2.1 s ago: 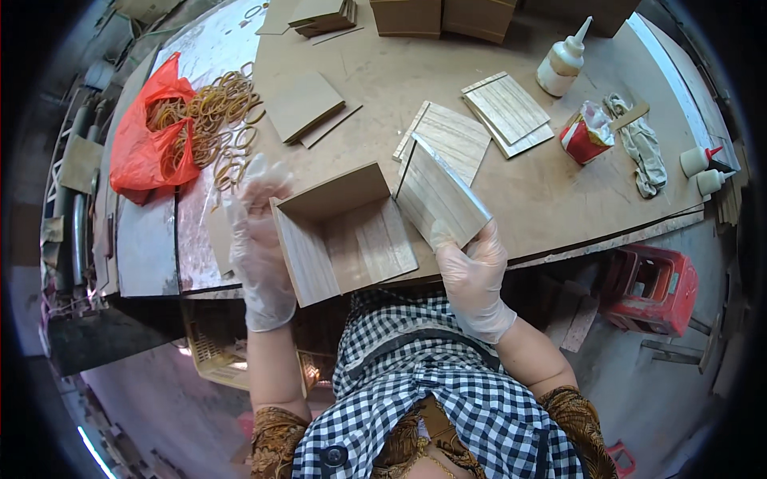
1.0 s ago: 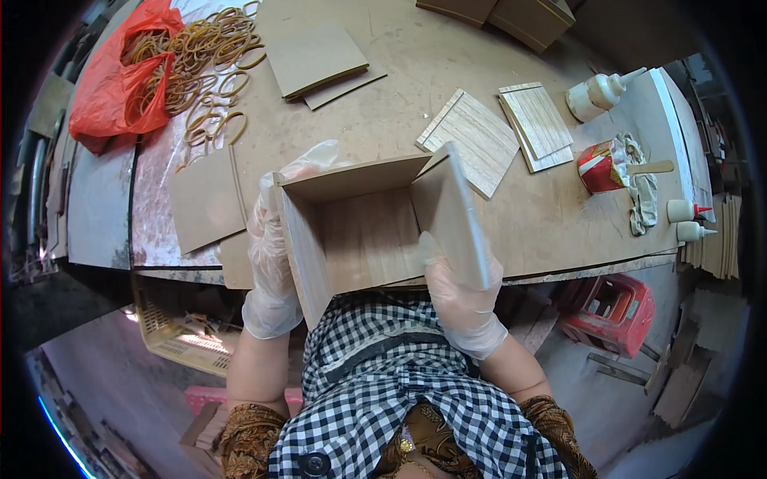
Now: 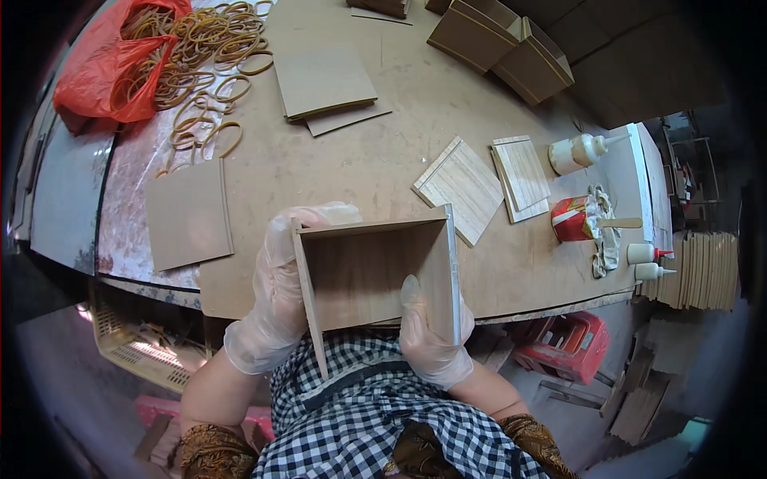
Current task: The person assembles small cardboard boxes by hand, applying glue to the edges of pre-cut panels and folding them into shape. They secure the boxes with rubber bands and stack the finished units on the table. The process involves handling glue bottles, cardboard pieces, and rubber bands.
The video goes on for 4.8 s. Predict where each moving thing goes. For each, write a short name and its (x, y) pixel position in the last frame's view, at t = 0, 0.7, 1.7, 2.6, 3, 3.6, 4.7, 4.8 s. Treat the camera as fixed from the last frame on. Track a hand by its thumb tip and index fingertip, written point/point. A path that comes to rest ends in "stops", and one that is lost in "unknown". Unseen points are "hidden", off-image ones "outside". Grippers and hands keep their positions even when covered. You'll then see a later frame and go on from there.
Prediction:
partly assembled cardboard box: (369, 273) (365, 261) (371, 255) (365, 241) (364, 248) stops
wood-grain cardboard panel: (441, 273) (433, 261) (436, 253) (427, 237) (433, 248) (436, 270) (435, 252) (435, 252)
left hand: (298, 241)/(330, 225) (219, 213)/(263, 158) (287, 178)/(335, 154) (267, 140)/(297, 105) (333, 152)/(342, 171) (351, 173)/(340, 189) (393, 58)/(372, 77) (444, 94)/(411, 110)
right hand: (410, 288)/(424, 259) (513, 341)/(494, 228) (445, 158)/(365, 163) (457, 132)/(412, 117) (376, 159)/(394, 144) (379, 198)/(399, 179) (527, 233)/(502, 218) (522, 236)/(500, 222)

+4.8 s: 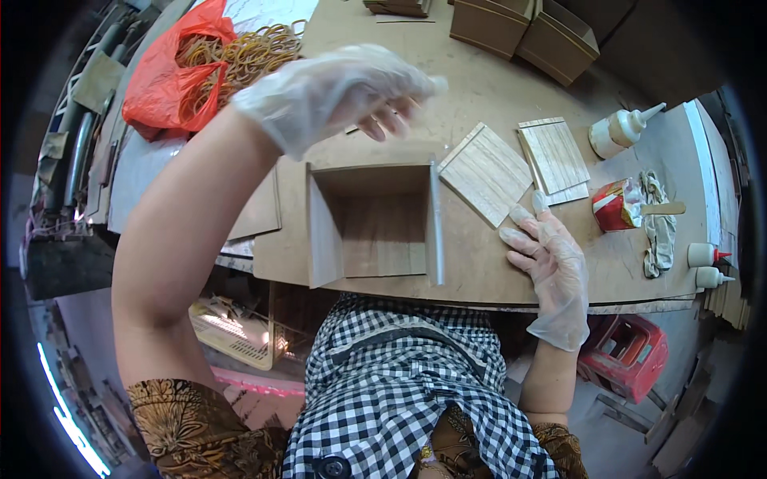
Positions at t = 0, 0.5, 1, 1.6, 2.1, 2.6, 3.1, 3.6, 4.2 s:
partly assembled cardboard box: (376, 222) (376, 222) (376, 222) (376, 222) (376, 222) (358, 224) (358, 223) (365, 220) (369, 219)
wood-grain cardboard panel: (487, 174) (489, 176) (516, 135) (569, 261) (363, 213) (386, 212) stops
left hand: (432, 85)/(418, 104) (485, 126)/(461, 146) (502, 98)/(463, 93) (500, 233)/(517, 185) (189, 195)/(225, 119) (352, 306)/(320, 170) (354, 301)/(323, 169) (356, 302)/(327, 171) (360, 301)/(330, 170)
right hand: (549, 221)/(533, 207) (537, 217)/(525, 205) (524, 226)/(517, 204) (585, 424)/(570, 143) (386, 315)/(369, 81) (407, 283)/(366, 137) (399, 278)/(359, 132) (403, 288)/(372, 138) (404, 289)/(372, 139)

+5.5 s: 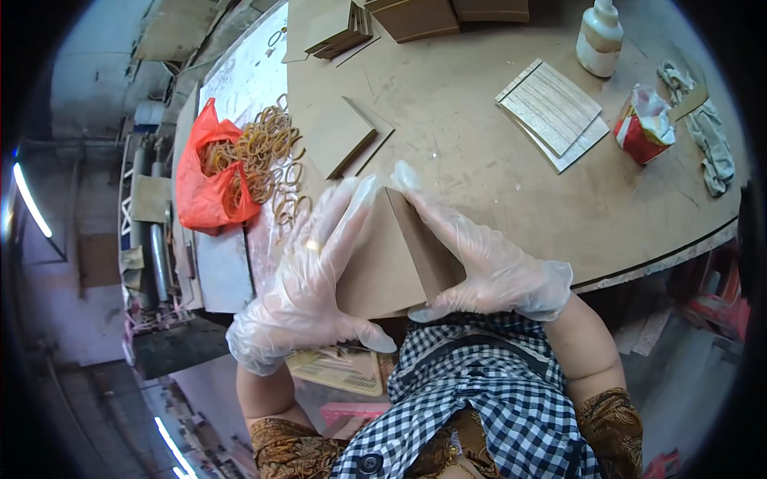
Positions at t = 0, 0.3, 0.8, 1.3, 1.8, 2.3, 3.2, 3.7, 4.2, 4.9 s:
partly assembled cardboard box: (398, 254) (397, 256) (394, 256) (396, 256) (399, 259) (399, 260) (399, 259) (396, 261) (392, 266) (359, 269)
wood-grain cardboard panel: (428, 249) (422, 260) (421, 259) (422, 260) (425, 262) (426, 267) (429, 262) (434, 270) (442, 264) hidden
wood-grain cardboard panel: (378, 257) (371, 261) (368, 261) (374, 261) (379, 264) (381, 267) (383, 264) (385, 263) (385, 265) (340, 277)
left hand: (381, 345)/(367, 195) (381, 333)/(355, 201) (378, 327)/(344, 198) (380, 327)/(361, 203) (373, 314)/(386, 205) (384, 324)/(381, 206) (369, 321)/(382, 215) (381, 316)/(371, 207) (398, 318)/(364, 191) (346, 350)/(321, 227)
right hand: (428, 316)/(417, 188) (430, 308)/(412, 193) (424, 311)/(412, 194) (427, 307)/(413, 197) (430, 303)/(413, 197) (430, 305)/(409, 201) (423, 334)/(404, 184) (407, 316)/(388, 184) (418, 319)/(389, 195) (414, 359)/(303, 224)

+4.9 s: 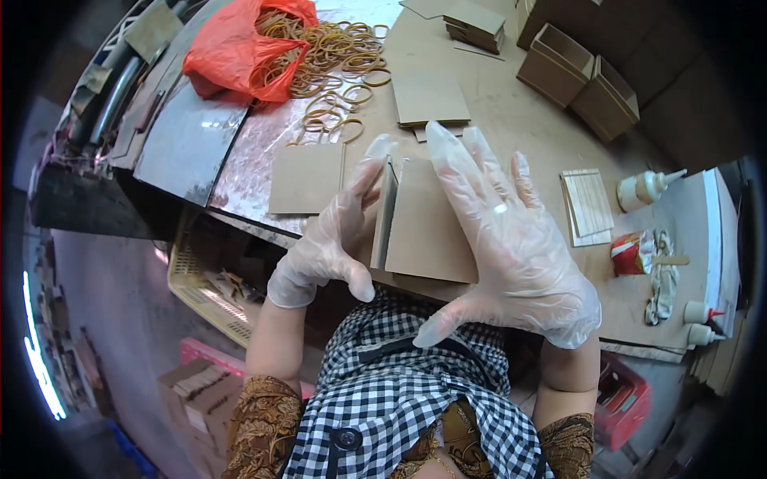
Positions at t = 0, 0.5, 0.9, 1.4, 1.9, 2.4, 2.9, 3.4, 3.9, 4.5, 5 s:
left hand: (365, 303)/(375, 161) (396, 288)/(401, 165) (401, 293)/(406, 165) (402, 286)/(408, 160) (405, 291)/(413, 168) (406, 294)/(412, 170) (409, 297)/(414, 167) (419, 299)/(414, 160) (425, 292)/(414, 163) (421, 302)/(416, 168) (362, 293)/(382, 143)
right hand: (441, 336)/(446, 153) (444, 303)/(437, 156) (445, 289)/(441, 153) (438, 278)/(446, 146) (435, 282)/(447, 148) (439, 284)/(437, 148) (421, 280)/(456, 147) (413, 285)/(442, 144) (417, 297)/(452, 155) (426, 280)/(435, 160) (636, 265)/(582, 124)

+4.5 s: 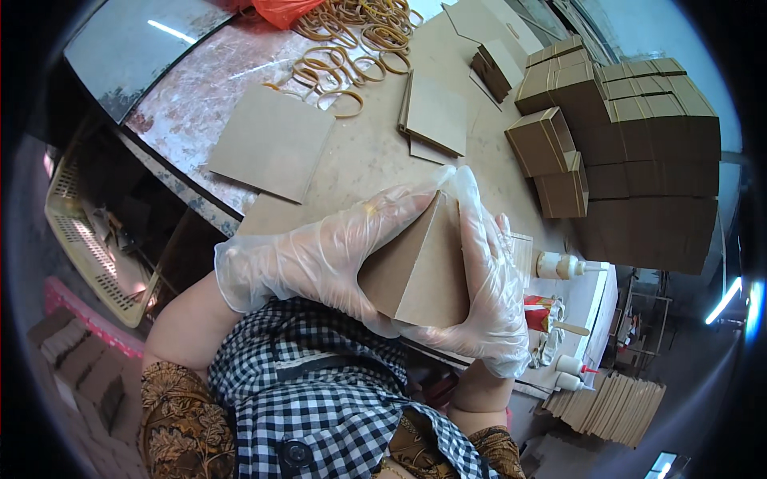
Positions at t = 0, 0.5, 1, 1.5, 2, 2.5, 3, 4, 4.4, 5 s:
partly assembled cardboard box: (418, 266) (448, 269) (427, 260) (419, 259) (424, 254) (424, 254) (424, 281) (433, 262) stops
wood-grain cardboard panel: (437, 266) (466, 272) (429, 259) (423, 252) (429, 248) (430, 249) (434, 286) (444, 266) (433, 261) (438, 265)
white cloth rag: (546, 345) (546, 345) (546, 345) (546, 345) (546, 323) (586, 387) (435, 227) (500, 170) (539, 262) (484, 274)
left hand: (384, 332)/(421, 190) (368, 336)/(417, 154) (425, 232)/(442, 169) (338, 186)/(372, 122) (363, 336)/(387, 164) (365, 330)/(393, 169) (390, 324)/(435, 189) (386, 337)/(424, 184) (375, 335)/(402, 179) (371, 343)/(404, 173)
right hand: (398, 313)/(465, 203) (600, 349)/(593, 239) (511, 276)/(510, 222) (540, 316)/(532, 271) (547, 319)/(560, 314) (594, 408)/(608, 392) (425, 268)/(441, 225) (496, 150)/(501, 143) (536, 262)/(548, 250) (487, 310)/(496, 259)

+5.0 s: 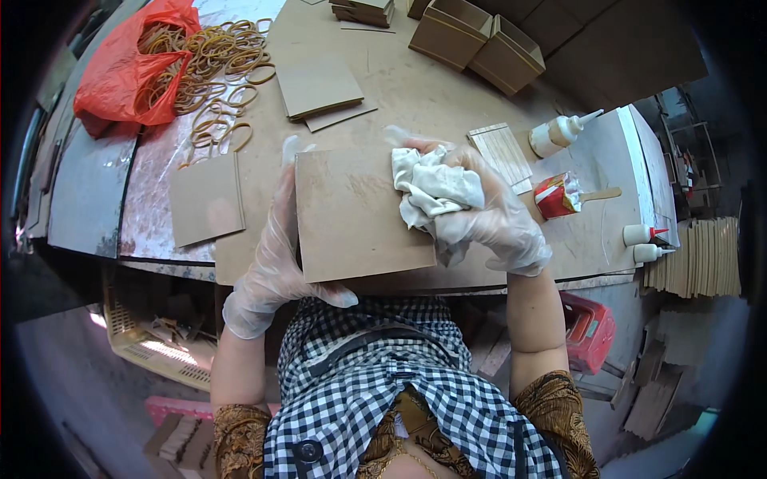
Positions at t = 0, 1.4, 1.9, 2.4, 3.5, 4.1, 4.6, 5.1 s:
partly assembled cardboard box: (363, 216) (364, 216) (358, 214) (358, 214) (358, 214) (358, 214) (354, 213) (365, 254)
wood-grain cardboard panel: (363, 214) (366, 215) (358, 209) (358, 209) (358, 209) (358, 209) (356, 210) (369, 267)
white cloth rag: (434, 194) (477, 185) (611, 248) (599, 247) stops
tan rubber band: hidden hidden hidden hidden (334, 75) (350, 151) (350, 153) (361, 207)
left hand: (353, 315)/(296, 157) (346, 324)/(296, 160) (202, 196)/(190, 153) (234, 125)/(226, 122) (247, 28)/(249, 4) (259, 159)/(277, 135) (296, 162)/(305, 159) (299, 176)/(303, 156)
right hand: (430, 233)/(425, 173) (493, 152)/(489, 131) (621, 238)/(622, 235) (589, 248)/(596, 239) (410, 101)/(416, 81) (428, 146)/(424, 142) (408, 172)/(402, 179) (415, 183)/(397, 161)

